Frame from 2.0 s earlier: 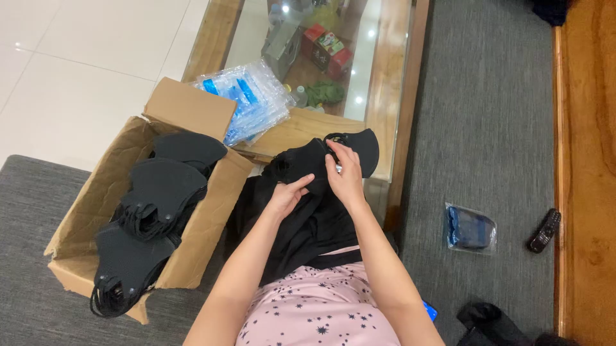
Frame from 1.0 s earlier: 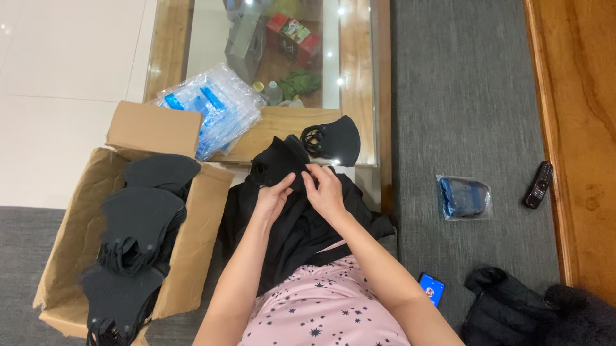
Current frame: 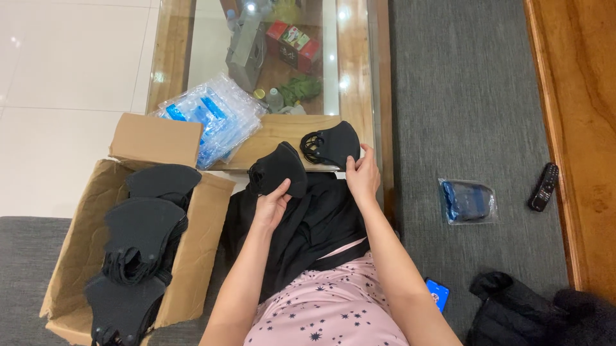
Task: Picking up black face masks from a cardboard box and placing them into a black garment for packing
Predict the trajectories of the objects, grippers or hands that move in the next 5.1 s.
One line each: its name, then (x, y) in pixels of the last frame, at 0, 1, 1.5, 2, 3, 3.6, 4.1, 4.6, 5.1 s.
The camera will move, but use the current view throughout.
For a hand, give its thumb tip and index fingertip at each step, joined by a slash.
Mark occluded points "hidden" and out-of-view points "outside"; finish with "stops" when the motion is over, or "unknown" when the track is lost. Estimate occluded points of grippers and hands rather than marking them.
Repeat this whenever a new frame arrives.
black face mask: hidden hidden hidden (284, 171) (337, 142) stops
right hand: (352, 159)/(362, 147) (330, 158)/(336, 143) (290, 164)/(288, 158) (307, 177)/(306, 171) (352, 152)/(353, 150) (352, 156)/(358, 147) (349, 157)/(357, 146) (306, 160)/(301, 154) (297, 163)/(298, 146)

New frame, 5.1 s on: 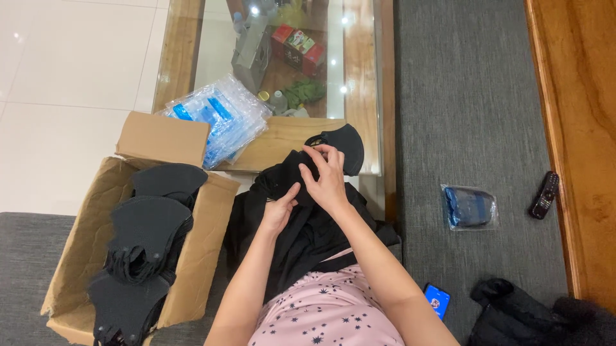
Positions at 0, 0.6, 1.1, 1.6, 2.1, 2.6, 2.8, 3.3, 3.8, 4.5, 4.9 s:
black face mask: hidden hidden (285, 173) (330, 143) (338, 146) (338, 146) (338, 146) (338, 146) (338, 146) (338, 146) hidden
black face mask: hidden hidden hidden hidden hidden hidden hidden hidden hidden (284, 171) (326, 143)
left hand: (298, 187)/(293, 180) (302, 185)/(295, 181) (298, 190)/(292, 180) (289, 182)/(281, 171) (291, 184)/(283, 172) (292, 184)/(283, 171) (294, 184)/(285, 170) (293, 185)/(286, 171) (300, 188)/(291, 176) (295, 186)/(284, 172) (288, 182)/(282, 173)
right hand: (301, 164)/(302, 147) (294, 174)/(296, 167) (302, 183)/(302, 178) (344, 159)/(346, 155) (351, 159)/(358, 153) (324, 164)/(327, 144) (323, 166)/(325, 148) (322, 166)/(325, 147) (300, 160)/(299, 143) (303, 178)/(304, 173) (339, 156)/(340, 153)

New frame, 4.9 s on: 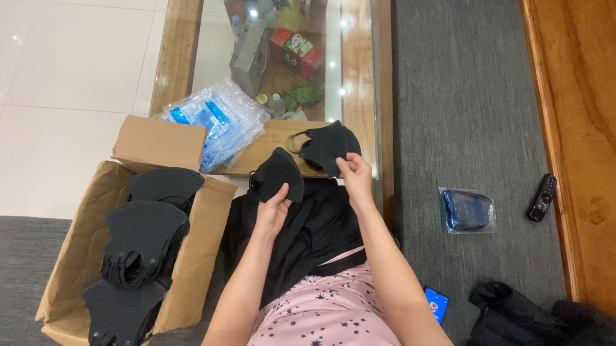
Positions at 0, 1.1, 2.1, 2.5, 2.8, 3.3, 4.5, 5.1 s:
black face mask: (326, 147) (333, 151) (338, 152) (338, 152) (338, 152) (338, 152) hidden hidden
black face mask: hidden hidden hidden hidden (283, 178) (299, 160) (335, 151) (342, 148)
left hand: (288, 186)/(282, 176) (290, 187)/(282, 172) (298, 186)/(289, 175) (299, 191)/(290, 183) (293, 186)/(286, 176) (292, 187)/(282, 173) (290, 186)/(281, 172) (300, 190)/(288, 176)
right hand: (339, 161)/(340, 157) (350, 162)/(359, 146) (310, 165)/(310, 151) (295, 172)/(293, 163) (298, 185)/(298, 177) (318, 169)/(320, 162) (349, 163)/(361, 155) (314, 164)/(316, 148)

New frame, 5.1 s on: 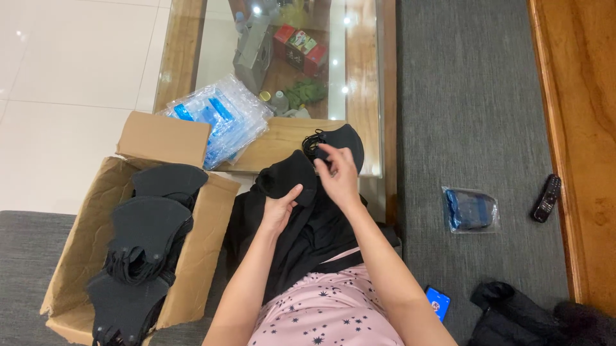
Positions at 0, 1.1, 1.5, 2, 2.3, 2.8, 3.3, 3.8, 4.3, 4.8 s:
black face mask: hidden (313, 148) (338, 148) (338, 150) (339, 149) (339, 150) (339, 150) (339, 150) hidden hidden
black face mask: hidden hidden hidden hidden hidden hidden hidden (287, 175) (333, 145) (337, 148)
right hand: (316, 162)/(319, 145) (326, 161)/(328, 154) (353, 158)/(357, 153) (354, 162)/(363, 151) (352, 161)/(362, 151) (309, 163)/(308, 153) (296, 170)/(295, 163) (306, 179)/(306, 173) (347, 154)/(347, 151) (351, 158)/(362, 149)

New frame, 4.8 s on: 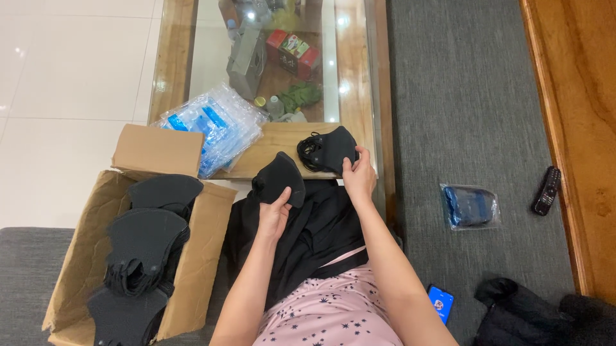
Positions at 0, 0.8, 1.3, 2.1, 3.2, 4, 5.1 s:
black face mask: hidden hidden hidden (280, 180) (326, 149) (332, 152) (333, 153)
right hand: (346, 161)/(357, 150) (347, 162)/(351, 151) (324, 157)/(322, 147) (297, 188)/(300, 178) (341, 159)/(342, 157) (347, 163)/(357, 151) (293, 171)/(289, 164)

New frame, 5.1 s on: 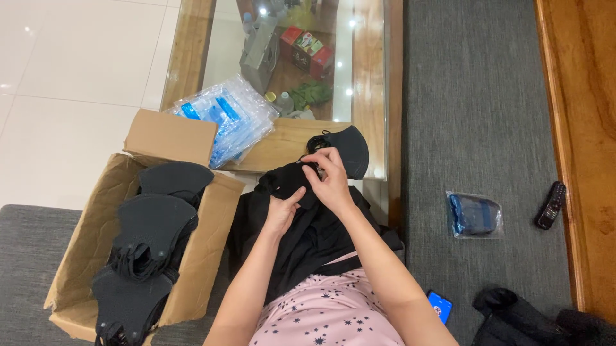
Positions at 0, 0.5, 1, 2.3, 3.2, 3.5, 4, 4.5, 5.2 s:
black face mask: hidden (290, 174) (326, 145) (341, 151) (345, 152) (345, 152) (345, 152) hidden hidden
black face mask: hidden hidden hidden hidden hidden (291, 175) (293, 178) (339, 148) (343, 150)
right hand: (306, 167)/(302, 160) (309, 187)/(308, 182) (339, 161)/(341, 154) (354, 163)/(373, 153) (309, 169)/(306, 161) (307, 187)/(309, 174) (314, 181)/(309, 176) (353, 159)/(356, 155) (357, 164)/(364, 151)

